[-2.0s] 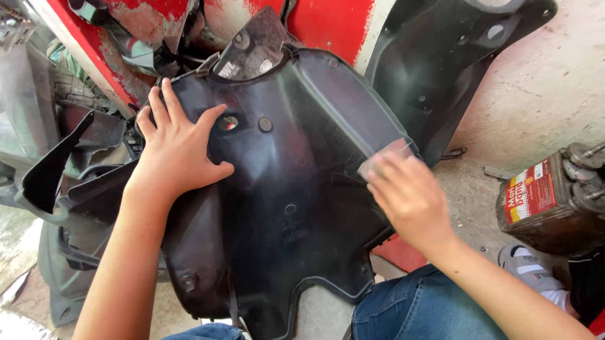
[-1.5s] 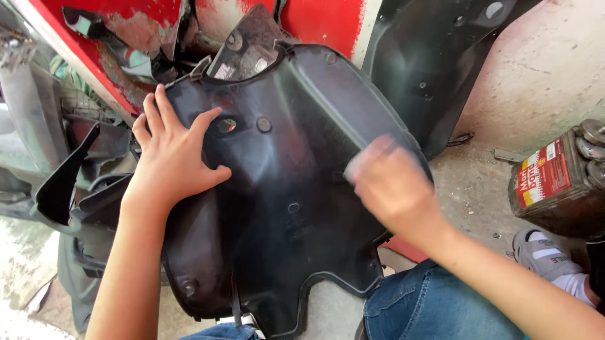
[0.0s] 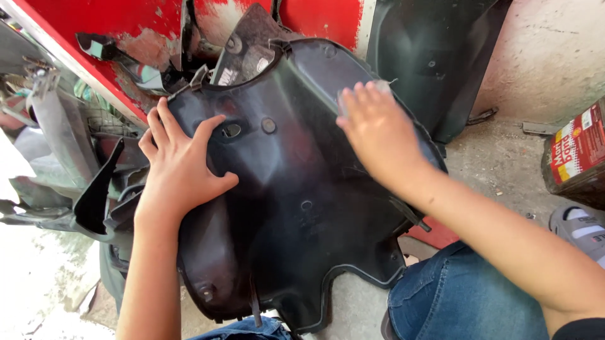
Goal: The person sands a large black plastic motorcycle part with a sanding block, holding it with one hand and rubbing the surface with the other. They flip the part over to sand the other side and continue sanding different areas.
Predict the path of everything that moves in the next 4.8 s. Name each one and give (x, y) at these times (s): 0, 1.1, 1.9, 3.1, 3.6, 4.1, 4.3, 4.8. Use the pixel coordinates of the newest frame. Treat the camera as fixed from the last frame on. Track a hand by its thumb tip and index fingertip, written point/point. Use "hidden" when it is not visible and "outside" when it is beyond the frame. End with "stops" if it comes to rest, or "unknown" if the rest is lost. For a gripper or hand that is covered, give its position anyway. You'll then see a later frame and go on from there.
small grey sandpaper piece: (367, 93) (339, 79) (339, 80) (357, 113) (369, 105) (354, 131) (371, 116) (366, 145)
right hand: (338, 122)/(347, 93) (307, 117)/(307, 90) (317, 110)/(313, 84) (332, 144)/(331, 119) (351, 136)/(350, 109) (341, 157)/(342, 129) (350, 144)/(352, 119) (349, 178)/(347, 150)

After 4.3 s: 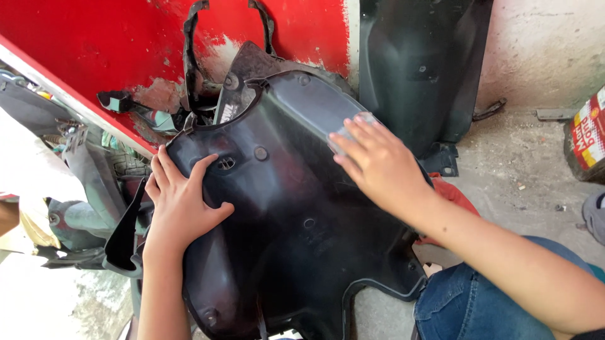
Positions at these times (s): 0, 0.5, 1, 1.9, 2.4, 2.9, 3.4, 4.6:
small grey sandpaper piece: (352, 130) (350, 159) (367, 150) (347, 173) (351, 151) (339, 157) (332, 171) (354, 155)
left hand: (230, 208)/(211, 153) (228, 207)/(210, 154) (229, 206)/(209, 153) (230, 205)/(210, 153) (232, 203)/(211, 151) (234, 208)/(213, 152) (240, 208)/(222, 152) (241, 209)/(223, 151)
right hand: (336, 160)/(335, 135) (340, 193)/(333, 167) (351, 183)/(349, 154) (353, 201)/(346, 185) (354, 185)/(341, 167) (337, 179)/(332, 163) (343, 200)/(331, 179) (353, 195)/(341, 179)

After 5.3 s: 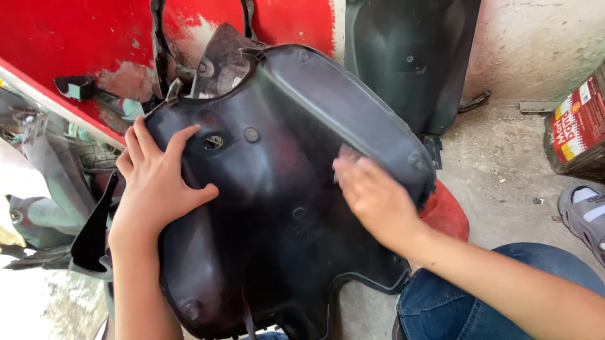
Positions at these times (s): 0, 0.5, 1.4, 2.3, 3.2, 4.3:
large black plastic motorcycle panel: (294, 196) (292, 194) (285, 205) (274, 201) (272, 198) (270, 195)
small grey sandpaper piece: (347, 159) (366, 149) (423, 134) hidden (366, 148) hidden
left hand: (215, 192)/(193, 125) (215, 190)/(188, 122) (204, 190)/(180, 129) (87, 174)/(129, 160) (193, 233)/(182, 218) (207, 257)/(208, 253)
right hand: (356, 197)/(344, 175) (372, 186)/(359, 172) (423, 142)/(429, 115) (379, 143)/(377, 153) (349, 115)/(347, 118) (363, 166)/(367, 160)

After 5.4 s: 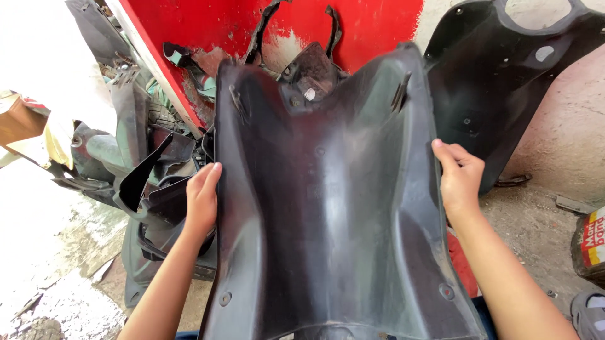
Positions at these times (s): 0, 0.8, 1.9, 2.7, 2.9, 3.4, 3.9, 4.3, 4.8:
large black plastic motorcycle panel: (326, 203) (309, 158) (305, 163) (298, 169) (297, 166) (298, 156) (300, 160) (297, 161) (294, 161)
small grey sandpaper piece: hidden hidden (377, 201) (387, 171) (386, 177) (385, 184) (386, 191) (382, 199) (388, 186)
left hand: (219, 167)/(219, 185) (207, 153)/(220, 150) (224, 187)/(236, 199) (203, 177)/(221, 186) (201, 180)/(217, 181) (205, 181)/(219, 183) (261, 199)/(191, 169) (260, 212)/(209, 167) (258, 209)/(204, 167)
right hand: (436, 144)/(429, 151) (407, 100)/(404, 107) (390, 184)/(385, 189) (393, 161)/(384, 167) (393, 169)/(386, 174) (392, 172)/(384, 175) (396, 177)/(388, 185) (377, 201)/(389, 188) (393, 183)/(396, 180)

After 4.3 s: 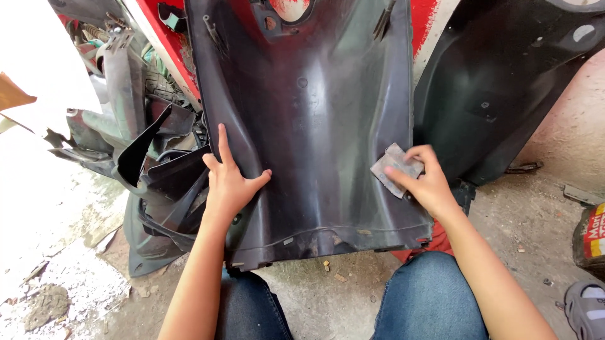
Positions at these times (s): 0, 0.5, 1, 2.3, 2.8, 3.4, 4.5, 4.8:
small grey sandpaper piece: (395, 169) (403, 156) (425, 161) (403, 159) (396, 180) (391, 177) (402, 182) (411, 189)
left hand: (268, 176)/(216, 126) (266, 174)/(211, 126) (266, 173)/(206, 116) (274, 190)/(275, 152) (276, 197)/(275, 158) (278, 196)/(277, 157) (278, 196)/(282, 167) (276, 198)/(280, 180)
right hand: (391, 171)/(404, 158) (409, 153)/(412, 151) (431, 159)/(431, 154) (411, 174)/(413, 167) (393, 203)/(397, 183) (390, 201)/(390, 183) (398, 205)/(397, 189) (407, 211)/(405, 196)

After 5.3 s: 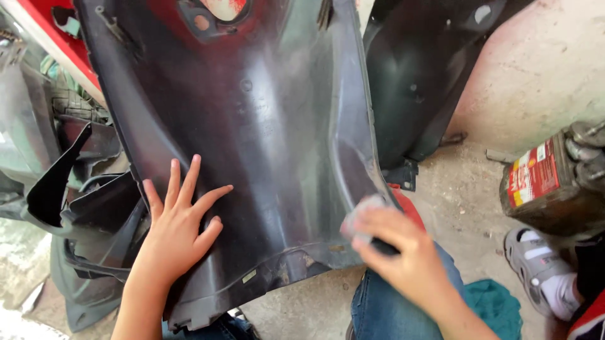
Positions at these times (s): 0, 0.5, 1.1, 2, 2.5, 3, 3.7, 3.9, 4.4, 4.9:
small grey sandpaper piece: (363, 215) (365, 224) (375, 220) (383, 202) (366, 204) (357, 188) (338, 208) (346, 196) (336, 209) (334, 189)
left hand: (218, 221)/(226, 190) (219, 221)/(227, 201) stops
right hand: (359, 244)/(359, 224) (356, 257)/(357, 240) (366, 251)/(368, 232) (376, 227)/(376, 205) (365, 235)/(351, 217) (344, 218)/(335, 205) (339, 235)/(334, 220) (351, 221)/(343, 208) (347, 238)/(339, 224) (333, 231)/(334, 227)

